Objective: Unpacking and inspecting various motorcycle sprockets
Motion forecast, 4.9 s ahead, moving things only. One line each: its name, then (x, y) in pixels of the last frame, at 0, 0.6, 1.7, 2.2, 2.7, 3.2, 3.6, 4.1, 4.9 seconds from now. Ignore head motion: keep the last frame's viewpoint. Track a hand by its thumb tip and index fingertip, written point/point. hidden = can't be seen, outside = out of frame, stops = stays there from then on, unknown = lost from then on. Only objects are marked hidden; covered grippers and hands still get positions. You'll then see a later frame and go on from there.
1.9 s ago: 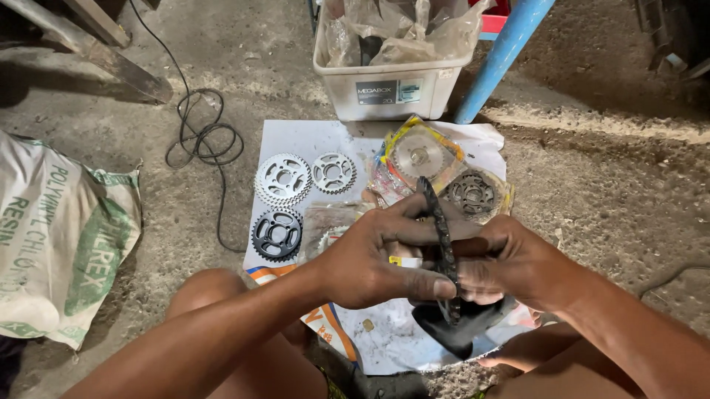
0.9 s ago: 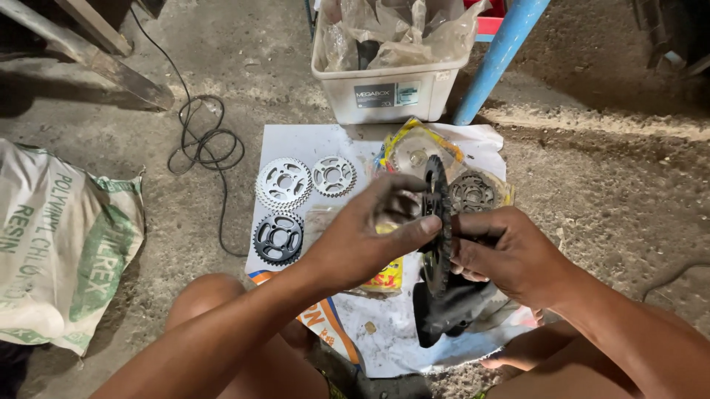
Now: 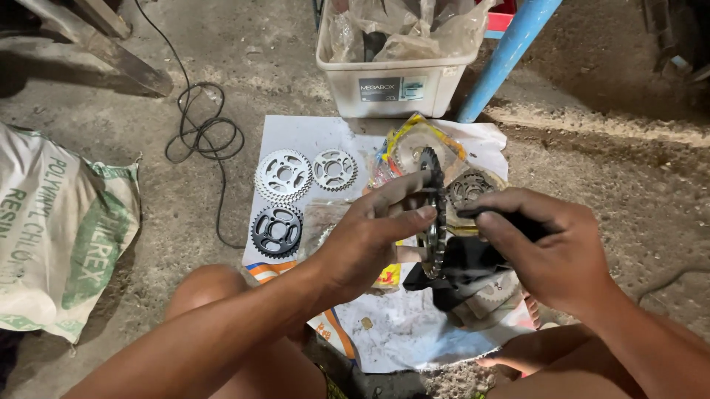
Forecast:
black toothed sprocket: (434, 213) (433, 217) (434, 220) (436, 218) (453, 230) (457, 243) (450, 235) (433, 228) (429, 226)
black cloth rag: (466, 264) (469, 257) (463, 267) (447, 298) (462, 308) (474, 304) (475, 285) (480, 263) (481, 251)
left hand: (428, 216)/(442, 182) (429, 224)/(434, 180) (444, 244)/(430, 178) (439, 257)/(439, 183) (446, 262)/(465, 202) (449, 270)/(473, 214) (445, 257)/(469, 204) (445, 258)/(452, 201) (446, 250)/(449, 203)
right hand: (484, 226)/(473, 207) (466, 249)/(461, 228) (464, 246)/(458, 235) (463, 251)/(449, 254) (472, 259)/(465, 279) (477, 274)/(461, 276) (493, 244)/(480, 247) (471, 260)/(473, 255) (475, 249)/(472, 234)

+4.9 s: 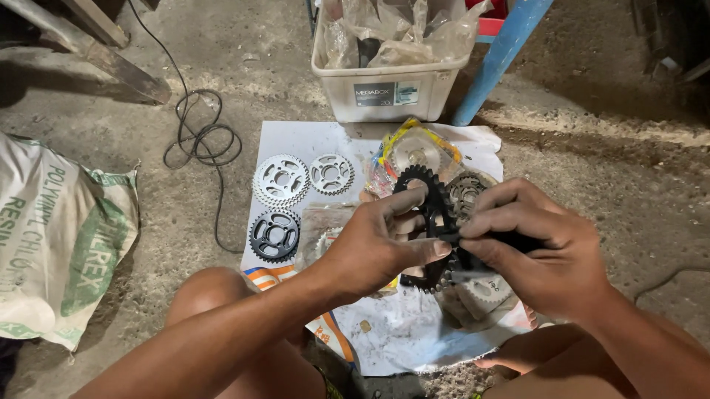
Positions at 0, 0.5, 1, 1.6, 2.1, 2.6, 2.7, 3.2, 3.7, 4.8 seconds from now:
black toothed sprocket: (425, 227) (433, 227) (435, 227) (443, 229) (418, 213) (413, 222) (412, 219) (418, 219) (418, 212) (416, 211)
black cloth rag: (477, 253) (468, 268) (464, 279) (465, 298) (457, 271) (450, 248) (450, 250) (469, 294) (454, 281) (454, 293)
left hand: (442, 252)/(444, 205) (441, 243)/(436, 192) (431, 240)/(442, 195) (436, 246)/(452, 198) (426, 228)/(419, 186) (424, 230)/(422, 197) (427, 226)/(426, 206) (423, 214)/(436, 202) (427, 222)/(442, 201) (434, 225)/(447, 210)
right hand: (471, 250)/(467, 235) (470, 251)/(456, 236) (469, 245)/(453, 231) (467, 246)/(454, 248) (457, 250)/(454, 237) (466, 260)/(445, 240) (459, 247)/(449, 233) (471, 234)/(463, 224) (455, 250)/(446, 233) (462, 238)/(459, 223)

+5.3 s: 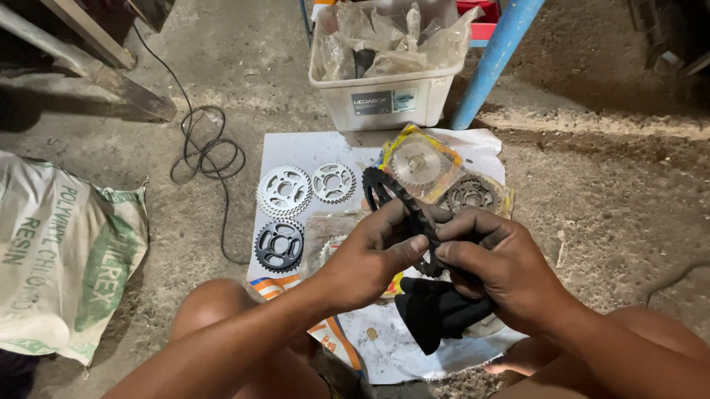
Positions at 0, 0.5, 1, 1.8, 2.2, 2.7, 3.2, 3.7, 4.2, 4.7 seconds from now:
black toothed sprocket: (406, 218) (414, 223) (416, 227) (423, 257) (421, 254) (417, 237) (418, 238) (424, 246) stops
black cloth rag: (440, 308) (453, 293) (459, 317) (465, 304) (470, 279) (454, 274) (455, 278) (468, 281) (452, 266) (460, 291)
left hand: (424, 246)/(443, 216) (426, 251)/(443, 227) (431, 267)/(447, 236) (431, 273)/(436, 272) (426, 268)/(447, 260) (425, 251)/(436, 237) (426, 250)/(429, 260) (434, 259)/(439, 269) (432, 260)/(440, 269) (431, 261)/(435, 276)
right hand: (446, 254)/(446, 245) (459, 258)/(463, 241) (447, 263)/(435, 230) (464, 268)/(448, 243) (474, 260)/(490, 242) (457, 257)/(444, 241) (453, 263)/(445, 250) (467, 259)/(469, 240) (457, 268)/(447, 252) (461, 261)/(462, 254)

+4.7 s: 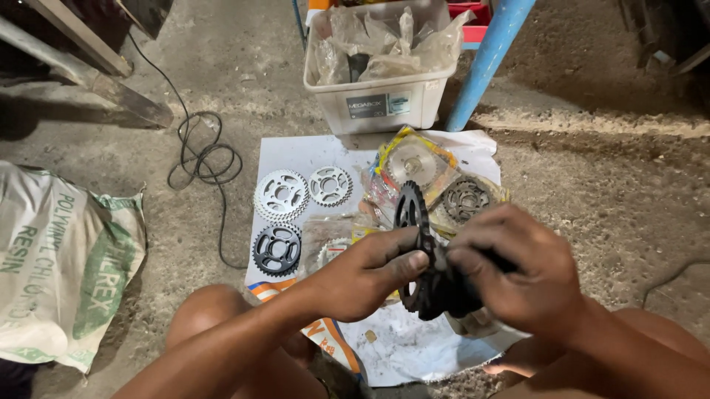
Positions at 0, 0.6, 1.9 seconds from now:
black toothed sprocket: (413, 244) (413, 240) (404, 203)
black cloth rag: (453, 288) (446, 249) (460, 290)
left hand: (422, 259)/(427, 274) (422, 263)/(432, 268) (411, 259)/(429, 240)
right hand: (453, 259)/(453, 251) (444, 261)/(431, 247) (480, 210)/(476, 197)

